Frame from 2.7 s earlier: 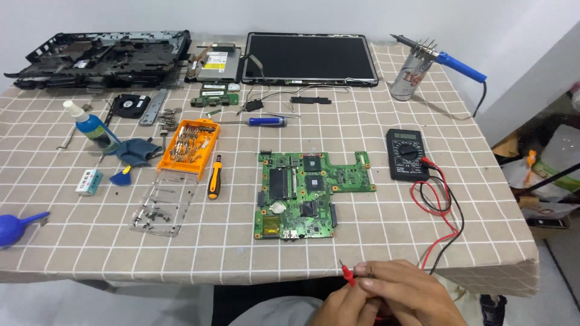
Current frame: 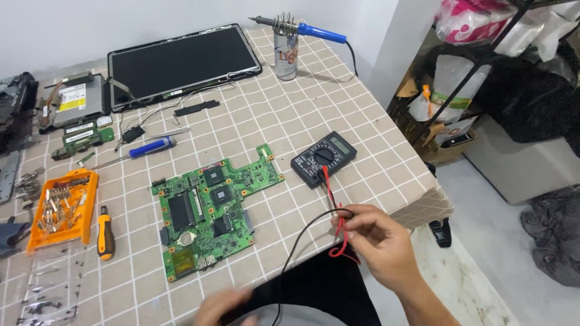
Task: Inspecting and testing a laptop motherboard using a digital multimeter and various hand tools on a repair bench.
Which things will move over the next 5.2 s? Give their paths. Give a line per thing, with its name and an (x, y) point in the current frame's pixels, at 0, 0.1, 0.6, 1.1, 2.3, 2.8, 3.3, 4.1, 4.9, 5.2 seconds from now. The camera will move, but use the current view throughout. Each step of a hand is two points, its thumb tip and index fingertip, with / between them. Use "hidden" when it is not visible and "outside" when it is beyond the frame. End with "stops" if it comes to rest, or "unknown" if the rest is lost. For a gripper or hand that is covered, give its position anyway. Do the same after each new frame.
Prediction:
black digital multimeter: (324, 159) (326, 166) (333, 176) (328, 181) (331, 180) (335, 179) (337, 177) (353, 172) (348, 180) (348, 179)
red test probe with lead: (342, 232) (331, 240) (324, 238) (297, 257) hidden hidden hidden hidden hidden hidden
left hand: (272, 304)/(258, 271) (327, 289)/(302, 236) (308, 251)/(314, 235) (298, 259)/(308, 243) unknown
right hand: (348, 233)/(347, 230) (335, 242)/(335, 241) (355, 223)/(362, 210) (322, 214)/(321, 209) (330, 190)/(327, 187) (326, 192)/(324, 191) (329, 190)/(326, 188) (342, 189)/(335, 189) (338, 194)/(333, 195) (337, 193)/(332, 194)

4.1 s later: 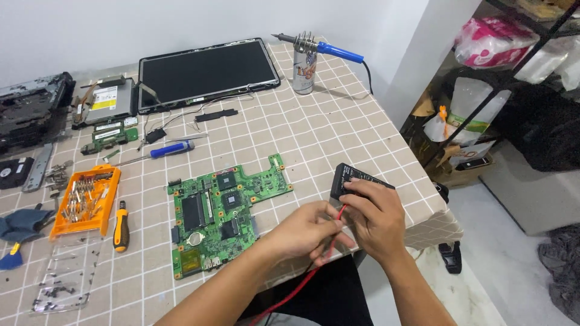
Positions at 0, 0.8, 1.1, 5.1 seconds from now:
black digital multimeter: (357, 185) (354, 189) (353, 188) (388, 160)
left hand: (341, 222)/(340, 224) (332, 231)/(328, 229) (330, 227)/(327, 222) unknown
right hand: (347, 200)/(341, 200) (343, 205)/(338, 206) (342, 205)/(337, 205) (381, 163)/(375, 158)

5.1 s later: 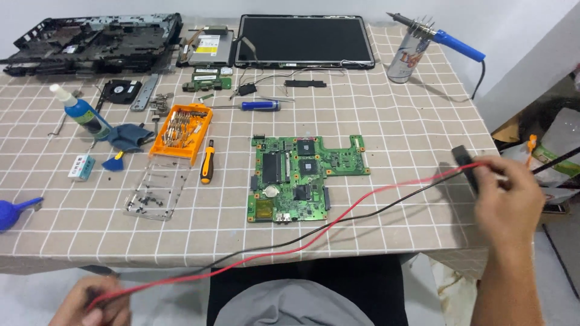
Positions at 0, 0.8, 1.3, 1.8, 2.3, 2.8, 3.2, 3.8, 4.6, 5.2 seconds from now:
red test probe with lead: hidden hidden (354, 103) (335, 114) (324, 111) (325, 133) (379, 131) (361, 138) (399, 118) (380, 123)
black test probe with lead: hidden hidden (283, 93) (307, 107) (312, 136) (304, 134) (291, 112) (285, 110) (300, 114) (310, 130)
right hand: (480, 168)/(476, 161) (385, 155)/(384, 150) (339, 101)/(334, 108) (336, 120)/(327, 116) (337, 124)/(329, 105) (331, 127)/(353, 90) (365, 102)/(372, 96) (344, 130)/(352, 135) (403, 77)/(389, 93) (377, 95)/(368, 122)

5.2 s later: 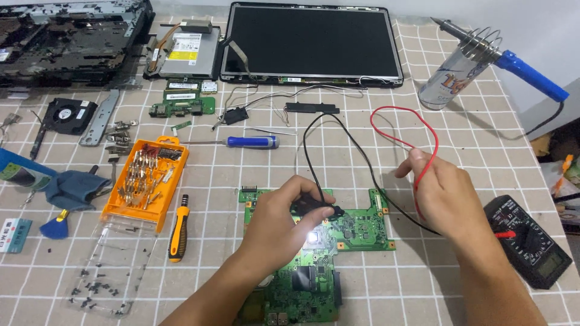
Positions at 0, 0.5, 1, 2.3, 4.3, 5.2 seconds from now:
black digital multimeter: (527, 242) (527, 242) (527, 242) (527, 242) hidden (438, 211)
red test probe with lead: (418, 190) (408, 179) (381, 195) (388, 200) (299, 280) (333, 316)
black test probe with lead: (321, 206) (319, 202) (320, 209) (331, 221) outside hidden
left hand: (330, 213)/(319, 203) (319, 202)/(328, 191) (327, 209)/(328, 205) (339, 223)/(347, 183) (298, 299)/(306, 289) outside
right hand: (417, 152)/(399, 181) (401, 164)/(384, 150) (396, 160)/(373, 171) (383, 189)/(355, 186) unknown

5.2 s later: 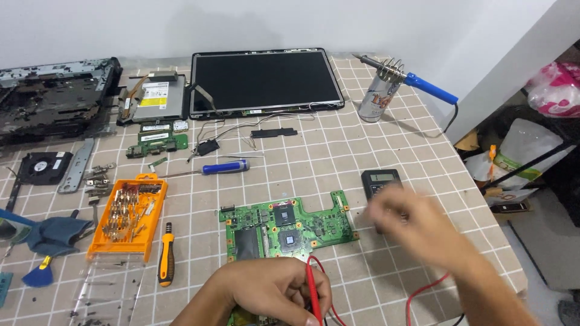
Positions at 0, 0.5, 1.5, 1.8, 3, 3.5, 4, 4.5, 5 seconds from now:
red test probe with lead: (314, 292) (323, 295) (436, 272) (382, 251) (342, 249) (338, 253) (339, 264) (320, 249) (340, 234)
black test probe with lead: hidden hidden (306, 244) (300, 202) (305, 199) (307, 200) (308, 205) (309, 201) (298, 183)
left hand: (316, 323)/(323, 318) outside (312, 249)/(326, 242) (314, 211)/(323, 202) (303, 198)/(311, 187) (304, 200)/(314, 181) (305, 205)/(316, 180) (308, 204)/(318, 178) (296, 182)/(300, 160)
right hand: (371, 215)/(368, 214) (318, 311)/(335, 309) (442, 279)/(422, 262) (380, 248)/(368, 245) (336, 249)/(328, 247) (336, 253)/(321, 248) (333, 264)/(321, 257) (321, 261)/(316, 252) (331, 256)/(323, 250)

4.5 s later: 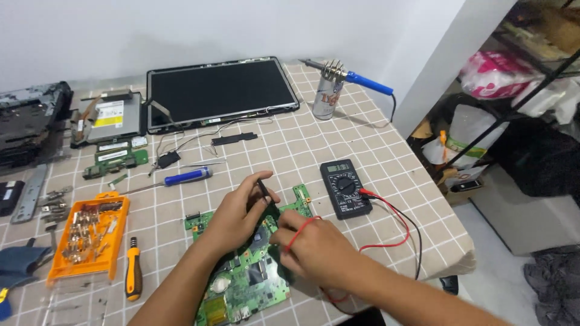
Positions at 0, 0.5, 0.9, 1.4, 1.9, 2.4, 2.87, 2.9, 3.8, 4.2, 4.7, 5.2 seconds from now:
red test probe with lead: (283, 241) (297, 222) (297, 208) (295, 203) (301, 209) (307, 212) (308, 217) (308, 216) (308, 214) (306, 221) stops
black test probe with lead: (267, 197) (256, 182) (250, 184) (253, 186) (267, 159) (264, 170) (267, 173) (267, 173) (274, 176) stops
green laptop motherboard: (245, 255) (245, 255) (245, 255) (251, 249) (251, 233) stops
left hand: (266, 200)/(274, 175) (254, 182)/(257, 160) (252, 185)/(252, 164) (253, 177)/(257, 159) (265, 157)/(268, 152) (266, 169)/(259, 160) (270, 172)/(265, 165) (270, 172)/(265, 165) (273, 178)/(271, 168) stops
right hand: (285, 252)/(279, 244) (289, 243)/(282, 239) (295, 222)/(296, 228) (292, 214)/(295, 222) (293, 229)/(294, 221) (305, 216)/(306, 213) (304, 221)/(305, 218) (303, 221)/(306, 217) (303, 212)/(304, 213) (305, 221)/(304, 217) stops

